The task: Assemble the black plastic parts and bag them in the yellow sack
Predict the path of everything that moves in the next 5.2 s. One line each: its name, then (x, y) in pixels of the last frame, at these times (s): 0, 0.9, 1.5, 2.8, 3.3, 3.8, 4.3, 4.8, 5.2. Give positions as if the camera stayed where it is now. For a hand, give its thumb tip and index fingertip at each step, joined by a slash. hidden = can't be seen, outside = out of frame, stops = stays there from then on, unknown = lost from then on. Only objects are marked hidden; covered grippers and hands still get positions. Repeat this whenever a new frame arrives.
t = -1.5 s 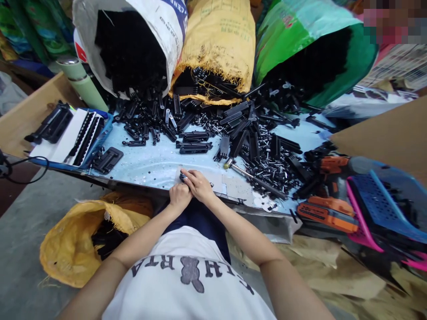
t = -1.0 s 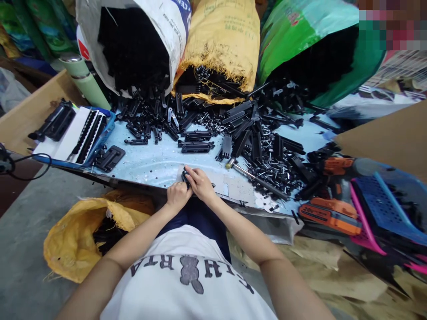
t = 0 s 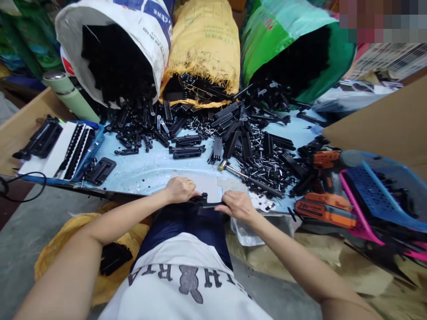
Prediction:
black plastic hinged assembly: (208, 202) (187, 159) stops
black plastic channel bar: (218, 148) (218, 141) (189, 182) (198, 187) (188, 184) (192, 185) (190, 186) (185, 188) (186, 187)
long black plastic arm: hidden hidden hidden hidden hidden (256, 137) (221, 200) (210, 198) (209, 194)
left hand: (201, 195)/(191, 192) (176, 152)/(176, 145) (169, 171)/(171, 165) (195, 188)/(205, 186) (194, 189)/(201, 181) (204, 159)/(202, 155) (209, 188)/(212, 175) (208, 207)/(204, 188) (208, 203)/(204, 186)
right hand: (215, 208)/(226, 204) (214, 146)/(221, 141) (189, 187)/(186, 175) (243, 140)/(245, 134) (252, 119)/(253, 121) (267, 135)/(271, 133) (221, 203)/(216, 199) (210, 202)/(215, 199) (212, 196)/(216, 194)

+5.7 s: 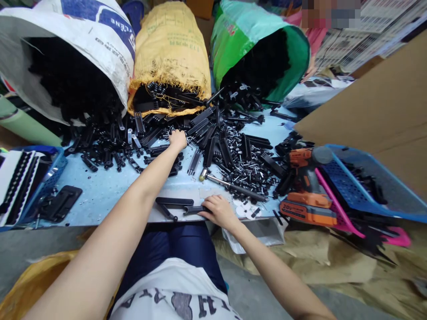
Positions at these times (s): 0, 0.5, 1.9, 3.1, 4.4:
black plastic channel bar: (175, 202) (175, 202) (182, 222) (167, 187) (160, 179)
long black plastic arm: (202, 210) (207, 209) (201, 227) (171, 189) hidden
black plastic channel bar: hidden hidden hidden (195, 163) (179, 196)
left hand: (183, 139)/(182, 135) (185, 142)/(183, 139) (182, 225)/(173, 218) (164, 198)/(168, 193) (162, 194)/(166, 185)
right hand: (198, 215)/(201, 208) (240, 154)/(237, 154) (204, 234)/(213, 222) (195, 152)/(196, 157) (180, 199)/(177, 186)

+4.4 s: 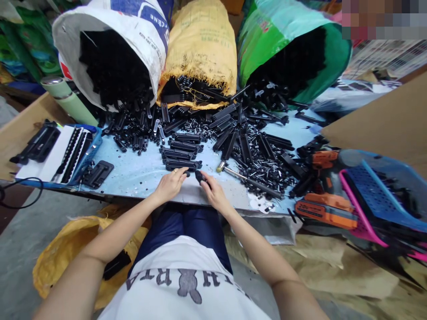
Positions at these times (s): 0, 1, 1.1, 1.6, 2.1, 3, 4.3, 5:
black plastic channel bar: (201, 179) (197, 182) (197, 184) (192, 186) (194, 179) (186, 187) (199, 183) (199, 183)
long black plastic arm: hidden hidden hidden hidden (246, 147) (207, 197) (226, 194) (226, 194)
short black plastic link: (186, 173) hidden hidden hidden hidden hidden (189, 193) (189, 193)
left hand: (185, 176)/(188, 169) (190, 183)/(195, 170) (193, 187)/(204, 182) (190, 189)/(198, 183) (212, 176)/(212, 156) (205, 201)/(202, 186) (217, 137)/(217, 140) (183, 173)/(181, 176)
right hand: (200, 182)/(198, 171) (236, 150)/(236, 144) (253, 137)/(254, 134) (256, 124)/(265, 122) (253, 138)/(253, 125) (216, 200)/(217, 196) (254, 160)/(250, 157) (257, 155)/(256, 151)

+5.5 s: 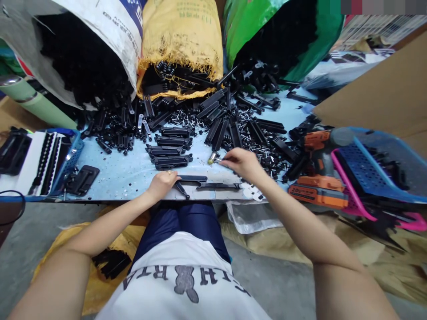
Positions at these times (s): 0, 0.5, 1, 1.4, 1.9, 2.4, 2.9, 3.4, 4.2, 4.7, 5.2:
orange and grey cordless drill: (322, 167) (322, 167) (322, 167) (322, 167) (318, 165) (308, 162) (241, 122) (173, 110) (166, 127) (161, 139) (154, 153)
black plastic channel bar: (191, 179) (192, 179) (197, 219) (200, 211) hidden hidden hidden hidden hidden hidden hidden
long black plastic arm: (219, 187) (212, 188) (216, 223) (207, 213) hidden hidden hidden hidden hidden hidden hidden
left hand: (178, 178)/(175, 176) (188, 185)/(190, 175) (195, 206)/(190, 205) (189, 228)/(193, 189) (192, 167)/(182, 151) (187, 143)/(178, 134) (193, 155)/(181, 142) (194, 158)/(181, 143) (193, 166)/(179, 149) (189, 182)/(178, 161) (188, 182)/(177, 162)
right hand: (220, 161)/(225, 160) (203, 184)/(203, 177) (227, 219)/(223, 213) (198, 183)/(199, 167) (305, 157)/(318, 157) (285, 144)/(300, 151) (218, 125)/(217, 119) (162, 126)/(164, 121) (158, 140)/(160, 137) (154, 155)/(155, 152) (147, 172)/(152, 168)

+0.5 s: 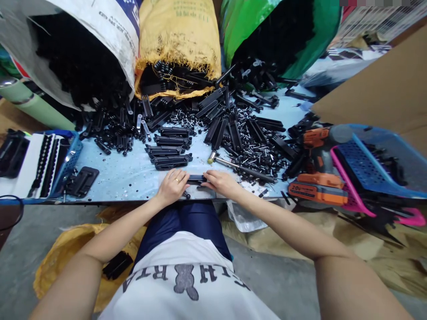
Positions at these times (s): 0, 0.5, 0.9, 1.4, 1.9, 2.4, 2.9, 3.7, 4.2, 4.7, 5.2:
orange and grey cordless drill: (322, 164) (322, 164) (322, 164) (317, 164) (306, 162) (239, 123) (171, 111) (163, 128) (158, 140) (151, 155) (143, 167)
black plastic channel bar: (191, 180) (198, 219) (200, 211) hidden hidden hidden hidden hidden hidden hidden hidden
long black plastic arm: (212, 188) (216, 223) (208, 213) hidden hidden hidden hidden hidden hidden hidden hidden
left hand: (188, 185)/(190, 176) (195, 206)/(190, 206) (190, 228)/(193, 190) (192, 168)/(181, 151) (186, 144)/(178, 134) (193, 156)/(181, 142) (194, 159)/(180, 143) (192, 166)/(179, 150) (189, 183)/(178, 161) (188, 182)/(177, 162) (185, 182)/(175, 163)
right hand: (203, 184)/(203, 177) (227, 219)/(223, 213) (198, 183)/(199, 167) (304, 157)/(317, 156) (284, 144)/(299, 151) (218, 125)/(217, 120) (161, 126)/(164, 122) (158, 140)/(159, 138) (154, 155)/(155, 152) (147, 173)/(152, 169) (141, 186)/(142, 180)

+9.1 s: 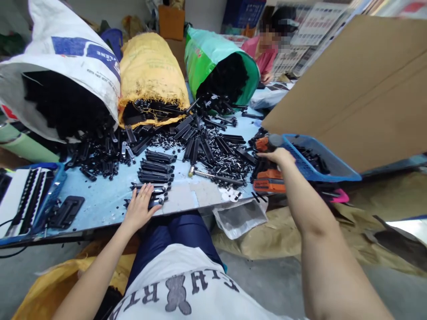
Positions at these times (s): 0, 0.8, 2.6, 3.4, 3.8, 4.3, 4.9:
orange and grey cordless drill: (270, 164) (251, 174) stops
black smartphone: hidden hidden hidden hidden hidden (34, 191) (15, 202)
left hand: (157, 205)/(152, 189) (134, 227)/(136, 232) (77, 314)/outside (41, 266)/(35, 260) (42, 202)/(41, 199) (39, 203)/(28, 203) (10, 205)/(14, 200)
right hand: (259, 154)/(270, 154) (150, 166)/(149, 152) (174, 255)/(175, 235) (96, 282)/(96, 268) (118, 258)/(120, 251) (124, 255)/(125, 249) (125, 255)/(125, 250)

